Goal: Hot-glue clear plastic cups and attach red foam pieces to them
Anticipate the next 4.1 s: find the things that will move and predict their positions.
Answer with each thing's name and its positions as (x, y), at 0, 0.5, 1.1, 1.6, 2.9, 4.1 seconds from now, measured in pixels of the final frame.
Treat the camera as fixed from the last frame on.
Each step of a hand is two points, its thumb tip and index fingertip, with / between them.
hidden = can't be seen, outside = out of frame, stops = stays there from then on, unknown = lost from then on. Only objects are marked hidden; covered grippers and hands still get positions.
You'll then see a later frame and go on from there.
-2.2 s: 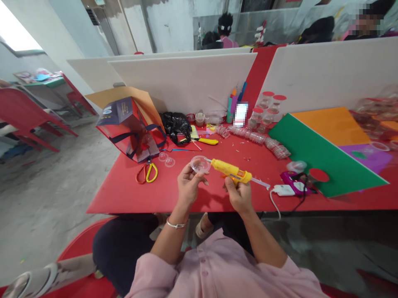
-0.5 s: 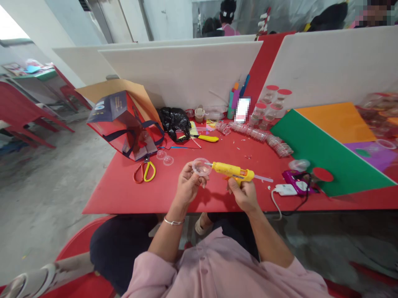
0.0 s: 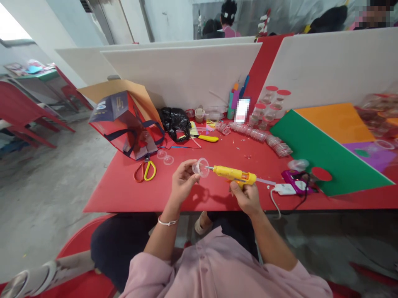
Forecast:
yellow hot glue gun: (236, 175) (237, 175) (235, 179) (236, 177) (238, 172) (245, 150)
left hand: (200, 175)/(196, 163) (202, 178)/(197, 164) (204, 178)/(199, 165) (205, 179)/(199, 166) (199, 175)/(196, 165) (193, 169)/(192, 162)
right hand: (231, 182)/(226, 184) (233, 181)/(230, 183) (233, 185)/(231, 188) (234, 184)/(233, 183) (235, 179)/(233, 191) (246, 154)/(244, 157)

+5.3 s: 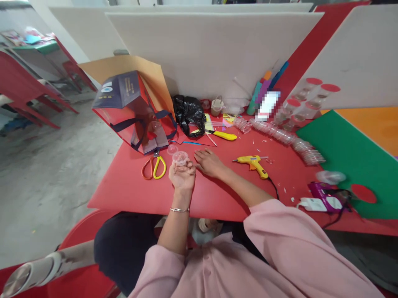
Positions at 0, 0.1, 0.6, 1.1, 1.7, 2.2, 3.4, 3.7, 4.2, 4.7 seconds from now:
clear plastic cup: (180, 160) (180, 159) (208, 166) (204, 163) (198, 164) (199, 157) (202, 161) stops
red foam disc: hidden hidden hidden hidden (212, 179) (224, 175) hidden hidden (212, 193) (206, 201)
left hand: (175, 160)/(184, 159) (176, 160)/(183, 158) (203, 164)/(206, 164) (199, 161)/(204, 162) (193, 162)/(196, 163) (205, 160)/(195, 154) (219, 183)/(231, 180) (208, 189)/(230, 187) (215, 192)/(216, 192) (199, 196)/(205, 196)
right hand: (194, 166)/(193, 157) (200, 177)/(198, 166) (208, 194)/(209, 177) (220, 181)/(219, 173) (214, 176)/(216, 172) (230, 174)/(226, 174) (202, 203)/(201, 176) (197, 199)/(197, 170) (203, 188)/(207, 161) (246, 172)/(244, 156)

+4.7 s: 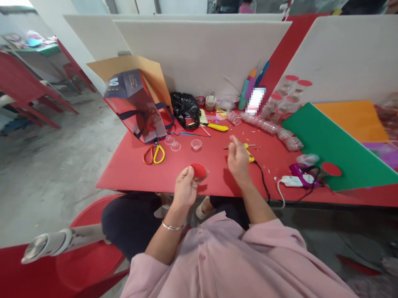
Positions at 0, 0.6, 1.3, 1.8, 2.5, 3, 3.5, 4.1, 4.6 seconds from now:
red foam disc: (198, 171) (168, 165) (167, 162) (161, 162) (155, 162) (160, 168) (170, 169) (175, 166) (172, 165)
left hand: (193, 166)/(198, 169) (165, 159)/(166, 159) (163, 156)/(164, 156) (156, 157)/(157, 158) (150, 160)/(151, 161) (157, 163)/(157, 165) (169, 164)/(170, 165) (174, 162)/(174, 165) (171, 160)/(171, 162)
right hand: (231, 149)/(230, 138) (197, 196)/(188, 184) (196, 186)/(199, 164) (201, 176)/(202, 157) (172, 183)/(167, 166) (175, 188)/(171, 173) (220, 176)/(220, 167) (193, 209)/(199, 214) (209, 193)/(207, 175)

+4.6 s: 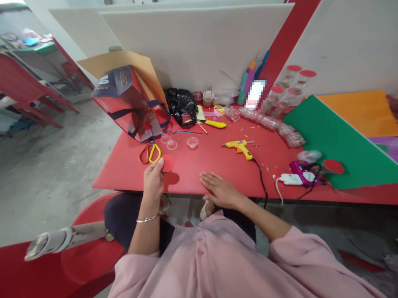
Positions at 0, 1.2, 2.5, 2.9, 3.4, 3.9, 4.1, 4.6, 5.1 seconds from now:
red foam disc: (166, 164) (162, 164) (174, 161) (175, 161) (176, 163) (178, 162) (184, 163) (199, 166) (209, 160)
left hand: (163, 159)/(165, 161) (159, 161)/(159, 164) (171, 158)/(171, 161) (170, 157)/(170, 160) (172, 159)/(172, 162) (175, 158)/(176, 160) (183, 159)/(182, 161) (200, 163)/(196, 160) (202, 159)/(202, 162)
right hand: (205, 191)/(204, 173) (224, 172)/(230, 158) (221, 180)/(218, 167) (223, 179)/(217, 170) (187, 211)/(180, 207) (170, 221)/(163, 212) (191, 190)/(192, 201) (202, 163)/(202, 170) (213, 156)/(209, 159)

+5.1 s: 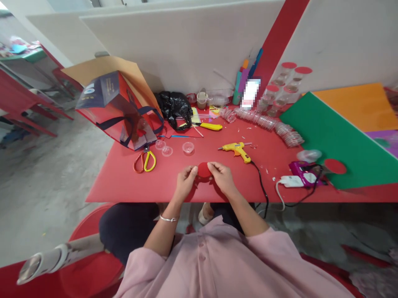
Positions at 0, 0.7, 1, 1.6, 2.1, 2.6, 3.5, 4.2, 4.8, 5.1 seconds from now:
yellow hot glue gun: (237, 149) (237, 149) (237, 149) (237, 149) (237, 149) (237, 149) (236, 150) (241, 150) (233, 161) (224, 164)
clear plastic cup: (188, 148) (188, 148) (188, 148) (188, 148) (188, 149) (175, 157) (178, 171) (187, 171) (199, 177) (196, 179)
red foam disc: (204, 170) hidden hidden (197, 176) (210, 171) (195, 174) (194, 172) hidden hidden hidden
left hand: (198, 168)/(199, 171) (196, 160)/(213, 160) (210, 174)/(228, 178) (188, 165)/(200, 164) (194, 154)/(181, 140) (183, 157)/(171, 147) (174, 170)/(177, 163) (181, 171)/(184, 165) (191, 178)/(196, 170) (190, 178)/(195, 170)
right hand: (209, 164)/(206, 166) (190, 153)/(190, 142) (188, 141)/(185, 132) (206, 171)/(203, 175) (214, 169)/(216, 177) (198, 171)/(201, 178) (235, 156)/(238, 151) (238, 156)/(242, 154) (227, 172)/(236, 172) (224, 173)/(232, 175)

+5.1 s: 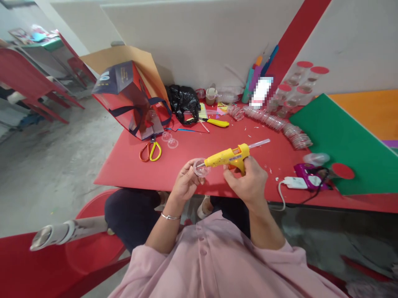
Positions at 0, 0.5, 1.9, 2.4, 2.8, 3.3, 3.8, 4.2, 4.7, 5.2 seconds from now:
yellow hot glue gun: (229, 157) (222, 159) (233, 167) (237, 166) (234, 170) (235, 167) (233, 170) (237, 165) (237, 167) (239, 153)
clear plastic cup: (200, 169) (198, 169) (195, 159) (196, 160) (196, 160) (200, 159) (198, 159) (200, 160) (198, 161) (208, 166)
left hand: (194, 168)/(199, 161) (193, 168)/(198, 162) (194, 165)/(193, 154) (195, 166)/(196, 154) (195, 166)/(197, 155) (203, 169)/(195, 154) (202, 166)/(196, 155) (202, 166)/(198, 155) (201, 167)/(199, 155) (208, 173)/(203, 158)
right hand: (228, 166)/(236, 167) (225, 168)/(231, 168) (228, 175)/(225, 176) (231, 175)/(229, 183) (228, 177)/(225, 186) (229, 176)/(225, 180) (228, 177)/(225, 183) (231, 175)/(228, 179) (231, 175)/(229, 180) (223, 165)/(226, 161)

